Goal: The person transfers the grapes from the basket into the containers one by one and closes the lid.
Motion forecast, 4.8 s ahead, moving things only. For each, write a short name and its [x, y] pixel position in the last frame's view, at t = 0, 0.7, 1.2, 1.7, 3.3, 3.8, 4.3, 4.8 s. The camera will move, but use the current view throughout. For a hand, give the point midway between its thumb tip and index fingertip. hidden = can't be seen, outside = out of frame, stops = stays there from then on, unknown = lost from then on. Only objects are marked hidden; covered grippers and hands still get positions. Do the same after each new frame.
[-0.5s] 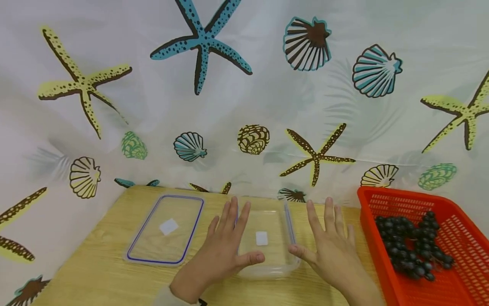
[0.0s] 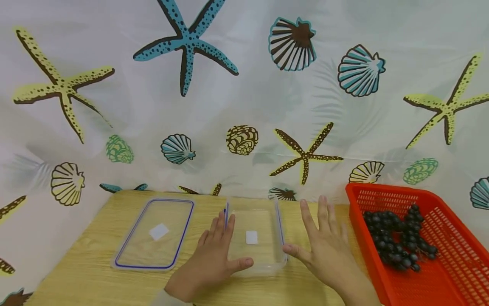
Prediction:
right hand: [274, 214] [291, 216] [312, 215] [339, 198] [349, 210] [350, 202] [358, 218] [352, 205]

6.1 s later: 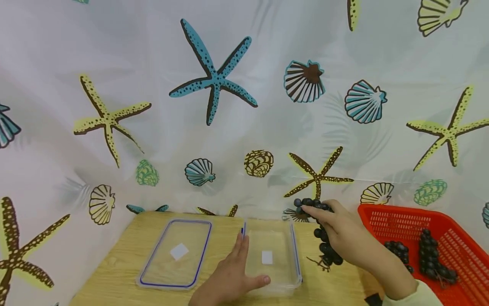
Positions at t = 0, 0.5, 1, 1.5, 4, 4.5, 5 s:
bunch of dark grapes: [324, 229] [270, 244] [256, 252] stops
bunch of dark grapes: [430, 255] [430, 255] [430, 255] [430, 255] [431, 240] [420, 229] [384, 211]
right hand: [291, 207] [252, 214] [242, 223] [265, 210] [396, 224] [381, 213] [348, 197]

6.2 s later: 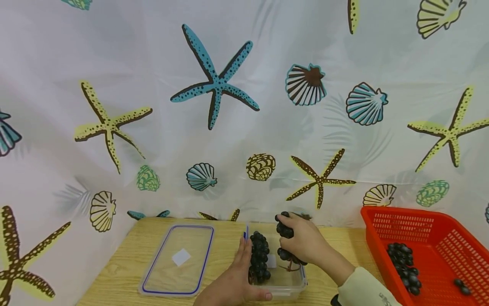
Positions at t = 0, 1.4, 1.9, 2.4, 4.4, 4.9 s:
bunch of dark grapes: [287, 239] hidden [285, 262] stops
right hand: [262, 218] [239, 245] [236, 262] [244, 263] unknown

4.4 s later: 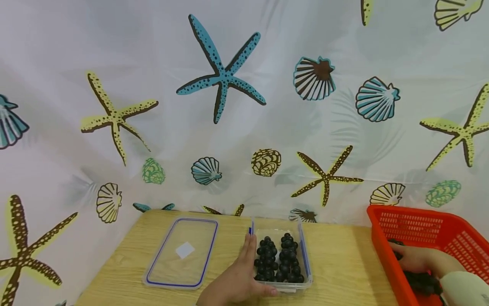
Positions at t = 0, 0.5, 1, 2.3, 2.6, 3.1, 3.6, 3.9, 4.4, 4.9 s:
bunch of dark grapes: hidden hidden hidden [420, 235] [413, 224] [397, 213] [358, 204] [334, 204] [288, 216] [277, 230]

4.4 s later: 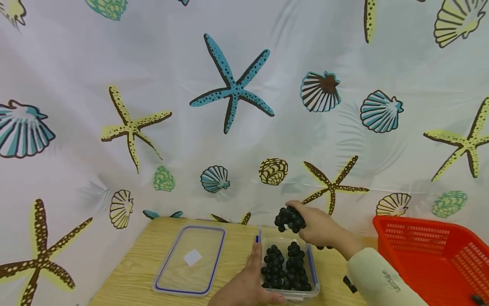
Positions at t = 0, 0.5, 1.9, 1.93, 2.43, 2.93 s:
bunch of dark grapes: [296, 224] [284, 238] stops
right hand: [276, 210] [261, 223] [272, 227] [272, 228] [269, 227] [307, 216]

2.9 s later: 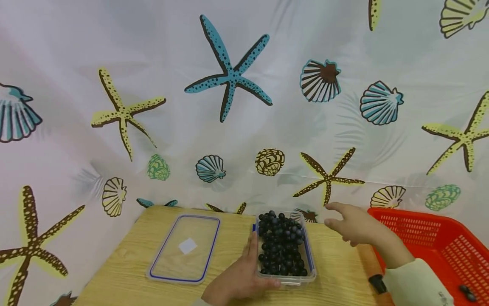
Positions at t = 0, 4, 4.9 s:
small sprig of dark grapes: [467, 293] [414, 260] [303, 241]
right hand: [302, 208] [381, 235] [281, 218]

